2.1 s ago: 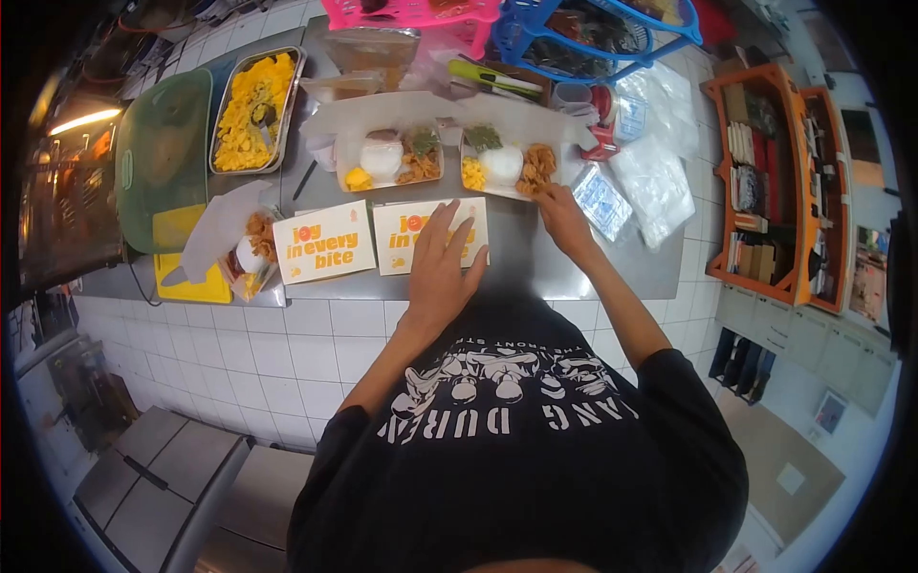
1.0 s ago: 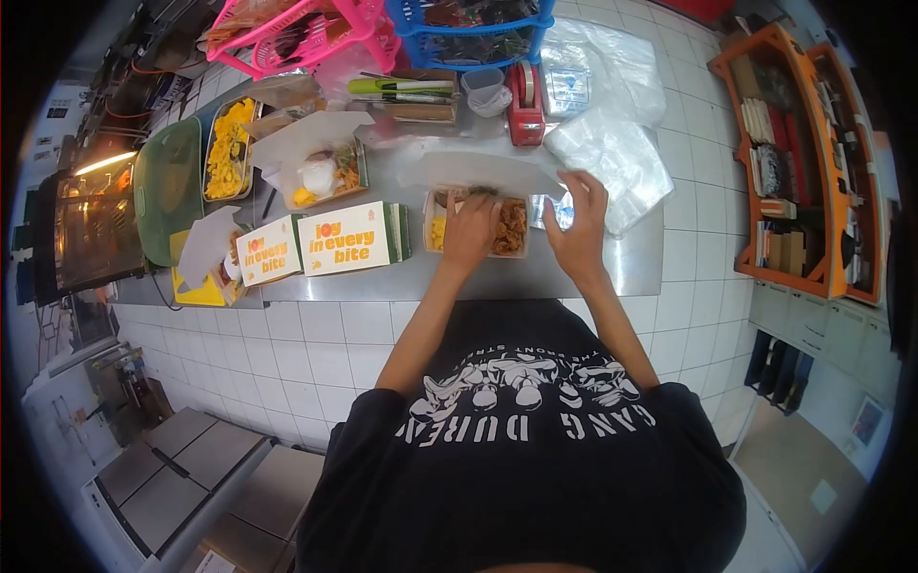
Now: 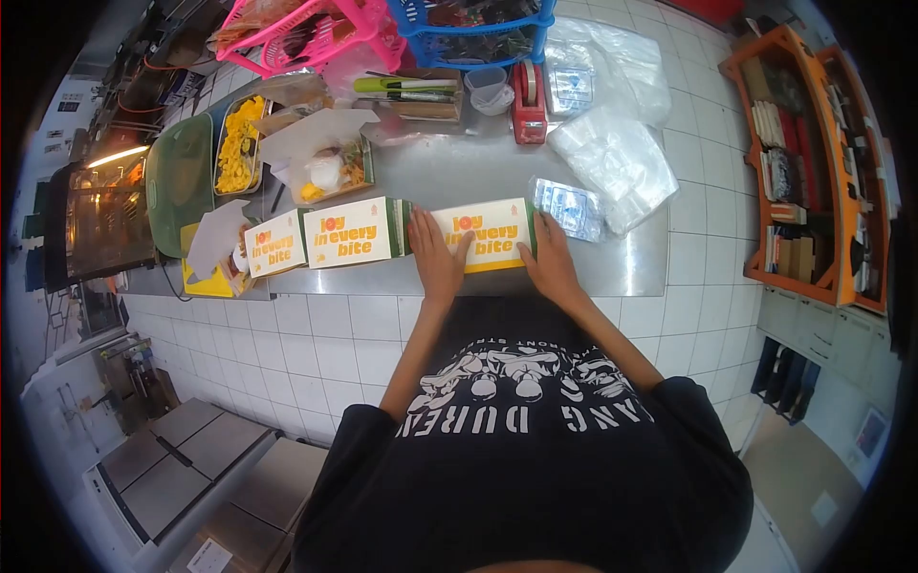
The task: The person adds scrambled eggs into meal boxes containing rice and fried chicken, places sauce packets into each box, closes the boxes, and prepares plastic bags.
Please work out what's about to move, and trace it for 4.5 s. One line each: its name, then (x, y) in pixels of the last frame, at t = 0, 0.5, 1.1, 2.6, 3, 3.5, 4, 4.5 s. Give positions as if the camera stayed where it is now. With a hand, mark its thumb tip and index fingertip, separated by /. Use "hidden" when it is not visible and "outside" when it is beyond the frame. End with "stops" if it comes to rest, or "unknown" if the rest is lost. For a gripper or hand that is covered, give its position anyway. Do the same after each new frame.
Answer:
printed cardboard meal box: (483, 235) (473, 260) (469, 251) (476, 257) (478, 258) (396, 252) (339, 246) (344, 248)
printed cardboard meal box: (328, 168) (328, 168) (328, 168) (328, 168) (328, 168) (328, 168) (328, 167) (404, 161)
left hand: (468, 235)/(424, 212) (437, 261)/(422, 263) (433, 260)/(439, 257) (457, 284)/(449, 255) (433, 265)/(426, 250) (335, 265)/(335, 250) (297, 252)/(291, 237) (301, 251)/(295, 237)
right hand: (525, 245)/(537, 216) (509, 231)/(519, 227) (506, 220)/(510, 229) (513, 280)/(496, 257) (516, 250)/(519, 225) (435, 231)/(441, 202) (310, 125)/(305, 102) (422, 127)/(407, 119)

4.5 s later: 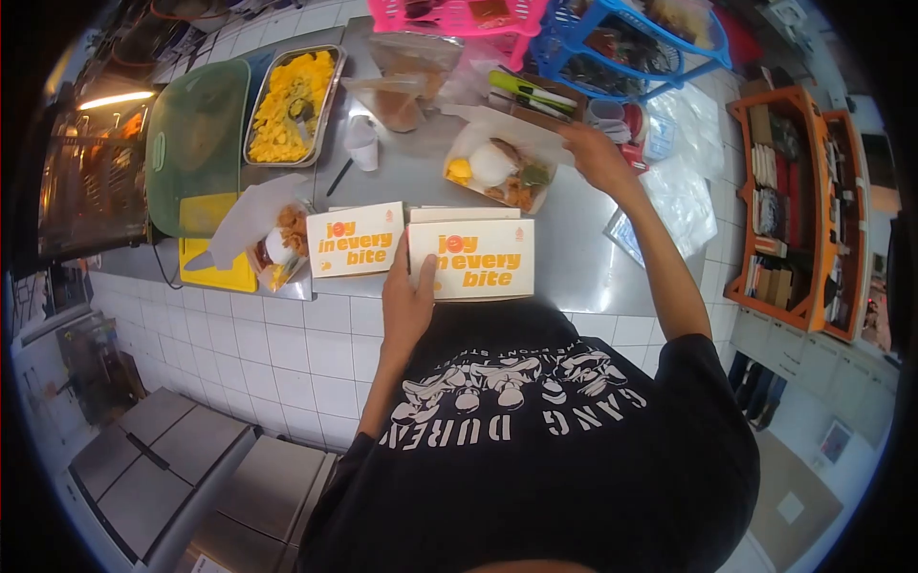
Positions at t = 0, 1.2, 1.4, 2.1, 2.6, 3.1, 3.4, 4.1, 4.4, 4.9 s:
printed cardboard meal box: (472, 259) (452, 253) stops
printed cardboard meal box: (501, 166) (574, 292) (562, 289) (565, 271) (560, 272) (565, 270) (573, 275) (520, 291) (329, 246) (338, 254)
left hand: (430, 259)/(406, 238) (581, 308)/(567, 273) (568, 301)/(543, 276) (558, 283)/(549, 281) (548, 287)/(532, 275) (554, 304)/(572, 282) (559, 300)/(542, 274) (467, 329)/(444, 290) (293, 272)/(288, 252) (249, 275)/(228, 255)
right hand: (572, 149)/(557, 136) (620, 312)/(628, 288) (613, 291)/(625, 272) (622, 250)/(615, 256) (613, 259)/(610, 251) (606, 295)/(594, 278) (605, 310)/(598, 280) (557, 341)/(547, 271) (358, 289)/(337, 230) (266, 238)/(241, 224)

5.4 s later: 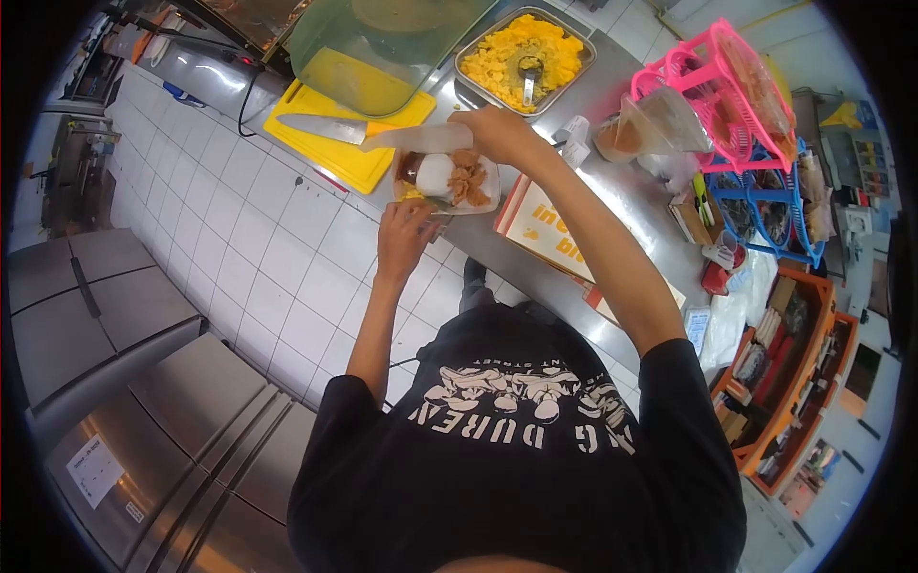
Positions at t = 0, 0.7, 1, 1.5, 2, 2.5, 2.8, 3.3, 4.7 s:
printed cardboard meal box: (445, 178) (440, 182) (438, 180) (433, 184) (430, 183) (422, 192) (420, 191) (421, 198) (582, 365)
left hand: (437, 224)/(432, 209) (438, 208)/(431, 215) (430, 192)/(394, 178) (437, 208)/(386, 190) (433, 209)/(391, 180) (408, 203)/(385, 177) (399, 179)/(379, 175) (387, 173)/(380, 178) (564, 355)/(558, 324)
right hand: (471, 147)/(455, 130) (465, 166)/(444, 151) (476, 197)/(456, 183) (459, 180)/(489, 147) (454, 170)/(491, 150) (454, 184)/(481, 177) (461, 189)/(484, 181) (462, 187)/(480, 193) (618, 373)/(612, 363)

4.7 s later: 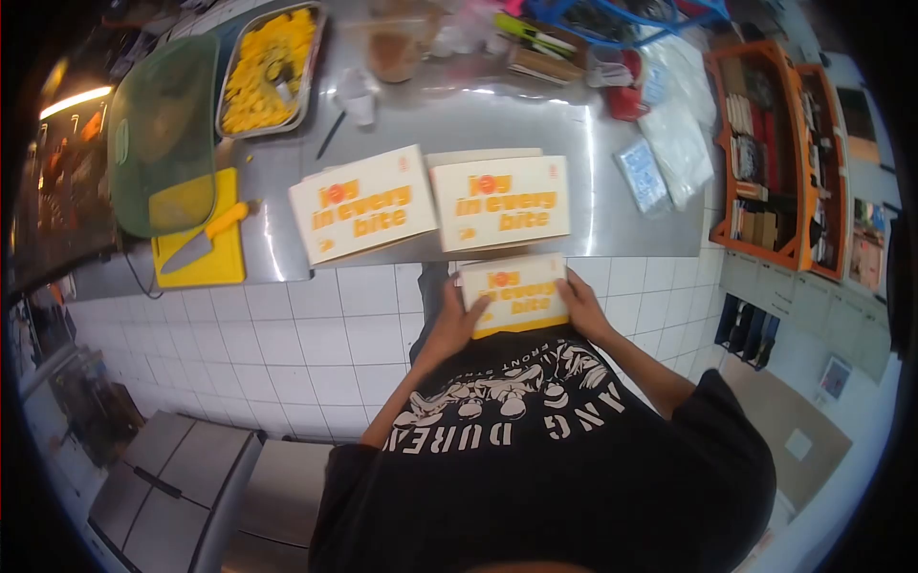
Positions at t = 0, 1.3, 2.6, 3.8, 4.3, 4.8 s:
printed cardboard meal box: (514, 294) (647, 218) (644, 211) (698, 162) stops
left hand: (483, 298)/(460, 271) (602, 238)/(621, 227) (594, 225)/(615, 219) (678, 77)/(674, 60) (684, 75)/(681, 66) (689, 61)/(685, 62)
right hand: (555, 281)/(548, 271) (626, 251)/(626, 222) (627, 242)/(628, 221) (697, 99)/(695, 88) (675, 71)/(673, 58) (690, 73)/(689, 61)

